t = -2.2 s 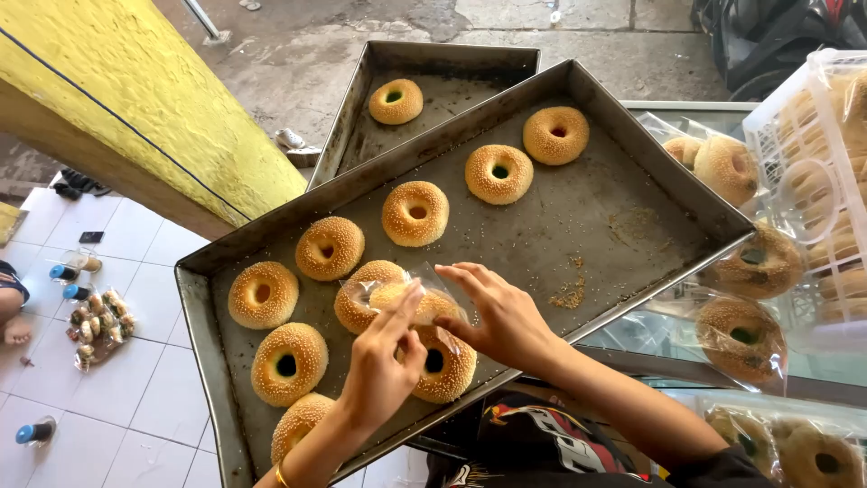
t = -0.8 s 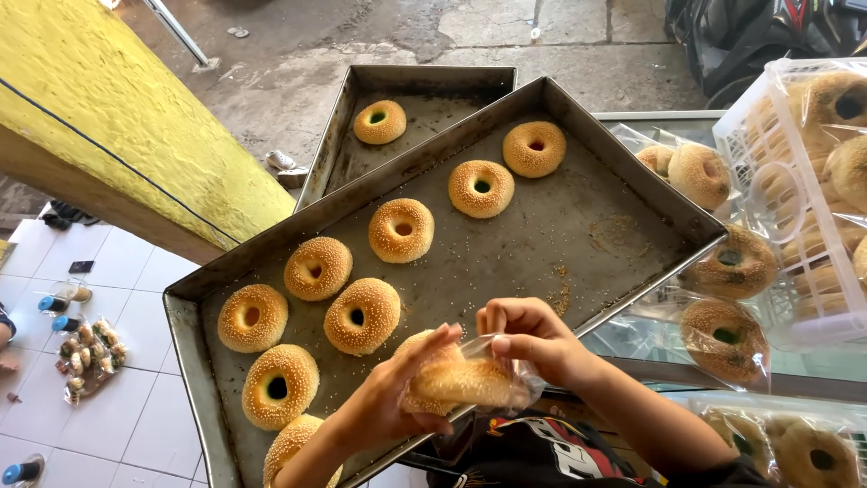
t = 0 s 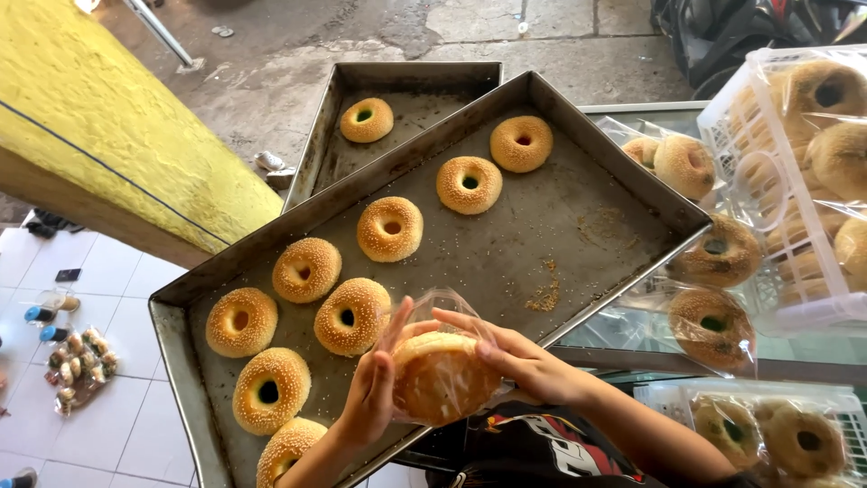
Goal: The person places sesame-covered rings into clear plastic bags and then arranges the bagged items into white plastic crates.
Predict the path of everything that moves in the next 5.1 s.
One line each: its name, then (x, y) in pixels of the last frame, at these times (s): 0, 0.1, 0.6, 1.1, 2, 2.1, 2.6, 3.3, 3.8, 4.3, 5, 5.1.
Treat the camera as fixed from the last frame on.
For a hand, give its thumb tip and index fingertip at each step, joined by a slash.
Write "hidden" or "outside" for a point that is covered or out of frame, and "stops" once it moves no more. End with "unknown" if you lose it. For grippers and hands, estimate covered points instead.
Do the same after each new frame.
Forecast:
sesame ring in clear plastic bag: (443, 378) (453, 379) (712, 273) (683, 323) (660, 370) (665, 388) (667, 402) (692, 385) (684, 360) (696, 368) (685, 376) (686, 373)
left hand: (379, 353)/(405, 302) (377, 356)/(387, 290) (462, 408)/(466, 349) (494, 409)/(503, 359) (661, 301)/(681, 308) (682, 324)/(703, 322) (707, 351)/(729, 339) (700, 315)/(728, 290) (672, 283)/(693, 257) (677, 288)/(674, 230) (626, 286)/(634, 300) (635, 281)/(635, 297)
right hand: (476, 349)/(440, 314) (494, 340)/(449, 320) (767, 299)/(769, 253) (802, 316)/(746, 277) (769, 334)/(797, 312) (724, 336)/(736, 317) (725, 350)/(735, 343) outside (820, 392)/(790, 372) (783, 369)/(769, 340) (789, 367)/(777, 409) (789, 364)/(782, 408)

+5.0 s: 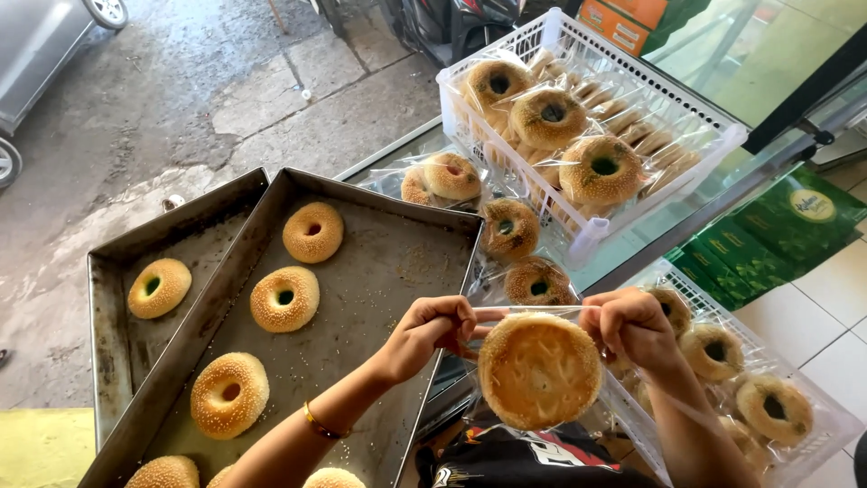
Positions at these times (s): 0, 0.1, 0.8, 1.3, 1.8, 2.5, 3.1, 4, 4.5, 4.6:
sesame ring in clear plastic bag: (539, 370) (536, 369) (546, 389) (653, 176) (663, 117) (661, 124) (658, 125) (685, 124) stops
left hand: (456, 319)/(464, 334) (456, 316)/(460, 332) (536, 382)/(528, 370) (613, 167)/(594, 166) (678, 170)/(683, 148) (665, 179)/(669, 150) (648, 186)/(640, 152) (561, 243)/(564, 231) (534, 316)/(495, 295) (531, 324)/(498, 310)
right hand: (602, 315)/(614, 352) (600, 313)/(616, 350) (572, 404)/(546, 354) (611, 378)/(614, 377) (592, 379)/(594, 377) (598, 372)/(603, 370) (644, 149)/(643, 109) (677, 191)/(722, 148) (626, 264)/(655, 214) (600, 306)/(620, 259)

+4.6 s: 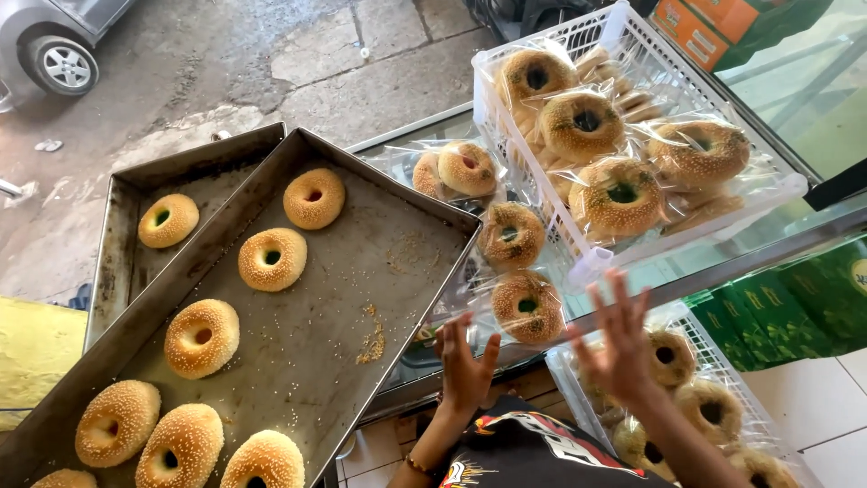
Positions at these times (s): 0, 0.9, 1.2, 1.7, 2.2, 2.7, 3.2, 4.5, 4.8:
green-centered sesame ring in clear plastic bag: (527, 306) (545, 338) (527, 385) (514, 378) (528, 387) (537, 389) (514, 379) (551, 399) (548, 390)
left hand: (496, 334)/(469, 313) (467, 335)/(465, 307) (485, 349)/(506, 318) (474, 327)/(497, 315) (516, 339)/(523, 320) (528, 347)/(547, 325) (472, 321)/(488, 305) (473, 378)/(511, 352) (472, 359)/(482, 362)
right hand: (568, 331)/(596, 288) (561, 341)/(553, 309) (549, 374)/(521, 345) (552, 331)/(561, 289) (529, 333)/(528, 314) (548, 322)/(554, 321) (670, 282)/(661, 280) (601, 345)/(588, 355) (601, 332)/(622, 349)

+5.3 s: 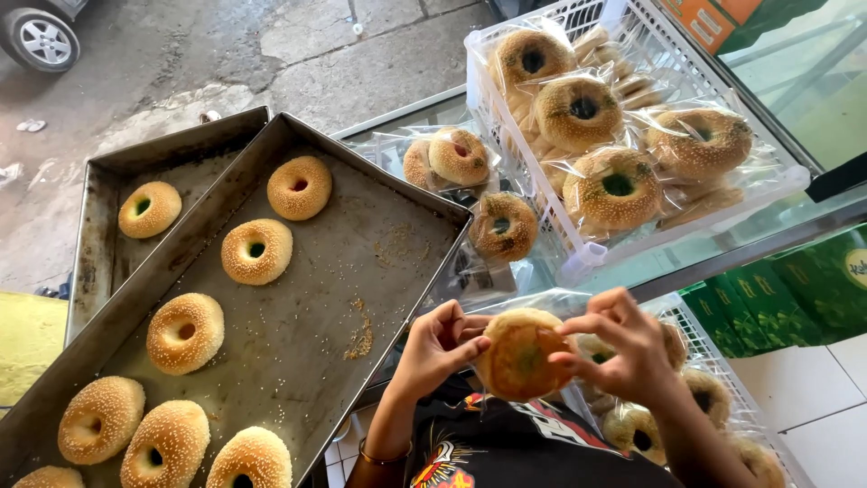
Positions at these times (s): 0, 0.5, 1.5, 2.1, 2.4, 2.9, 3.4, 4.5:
green-centered sesame ring in clear plastic bag: (524, 354) (515, 342) (507, 344) (530, 382) (569, 342) (645, 218) (652, 65) (652, 92)
left hand: (485, 341)/(455, 338) (474, 330)/(445, 331) (480, 341)/(451, 342) (490, 357)/(458, 347) (537, 317)/(505, 301) (627, 169)/(609, 153) (631, 100)/(646, 96) (610, 137)/(580, 76)
right hand: (560, 363)/(569, 333) (601, 314)/(595, 316) (589, 301)/(593, 291) (595, 349)/(599, 349) (659, 295)/(654, 292) (714, 210)/(686, 197) (722, 78)/(692, 56) (677, 91)/(633, 75)

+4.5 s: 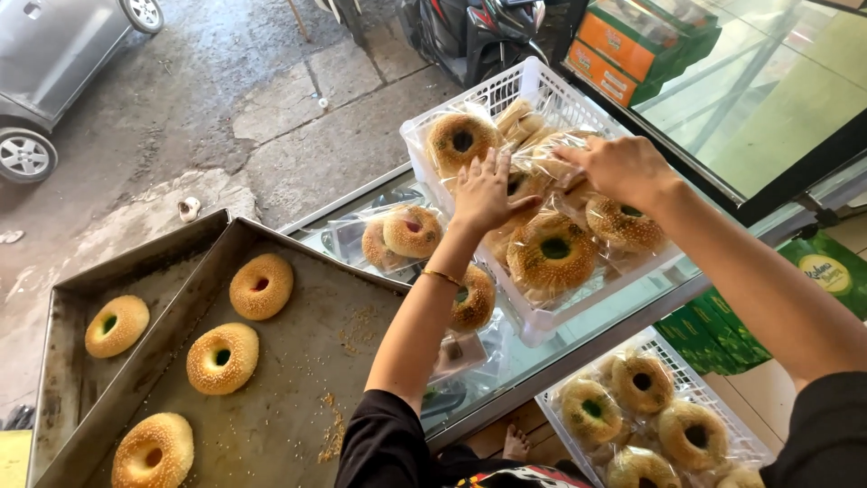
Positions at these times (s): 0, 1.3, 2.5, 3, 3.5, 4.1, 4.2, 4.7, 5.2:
browned sesame ring in clear plastic bag: (469, 297) (460, 302) (473, 408) (478, 431) (493, 440) (461, 439) (459, 436) (466, 423) (497, 444)
left hand: (540, 203)/(503, 149) (369, 416)/(371, 401) (421, 371)/(432, 342) (457, 386)/(455, 364) (467, 393)/(470, 371) (412, 390)/(417, 364) (407, 389)/(411, 363) (400, 388)/(405, 347) (417, 422)/(439, 403)
right hand: (589, 157)/(549, 146) (471, 343)/(473, 338) (524, 369)/(527, 365) (461, 379)/(456, 355) (472, 357)/(475, 345) (584, 328)/(583, 319) (553, 341)/(598, 313) (513, 375)/(492, 368) (552, 391)/(541, 407)

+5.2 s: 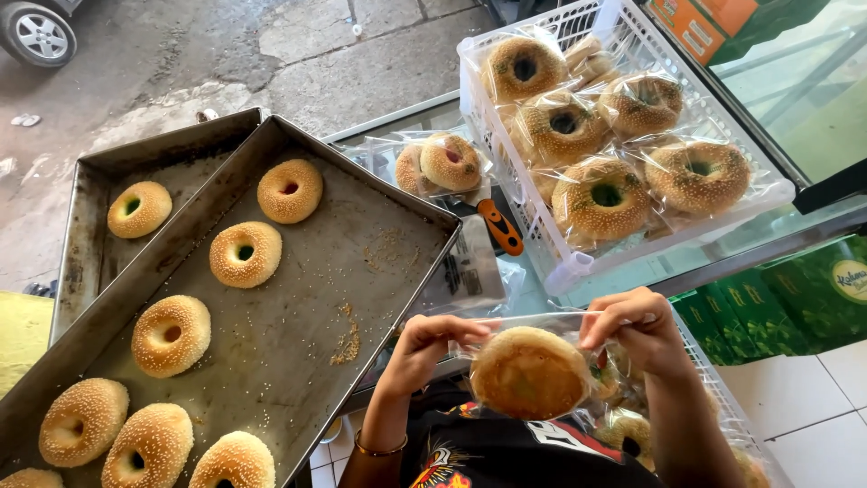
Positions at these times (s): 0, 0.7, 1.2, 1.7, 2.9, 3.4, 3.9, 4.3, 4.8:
browned sesame ring in clear plastic bag: (530, 373) (526, 375) (481, 355) (484, 354) (624, 34) (582, 48) (592, 45) stops
left hand: (455, 341)/(482, 325) (471, 339)/(450, 334) (425, 333)/(402, 334) (433, 336)/(412, 336) (490, 353)/(475, 307) stops
right hand: (598, 329)/(587, 341) (599, 321)/(602, 340) (529, 388)/(522, 379) (522, 397)/(534, 382) (632, 53)/(633, 5) (573, 59)/(570, 22) (570, 62)/(573, 23) (516, 95)/(506, 48) (488, 80)/(482, 66)

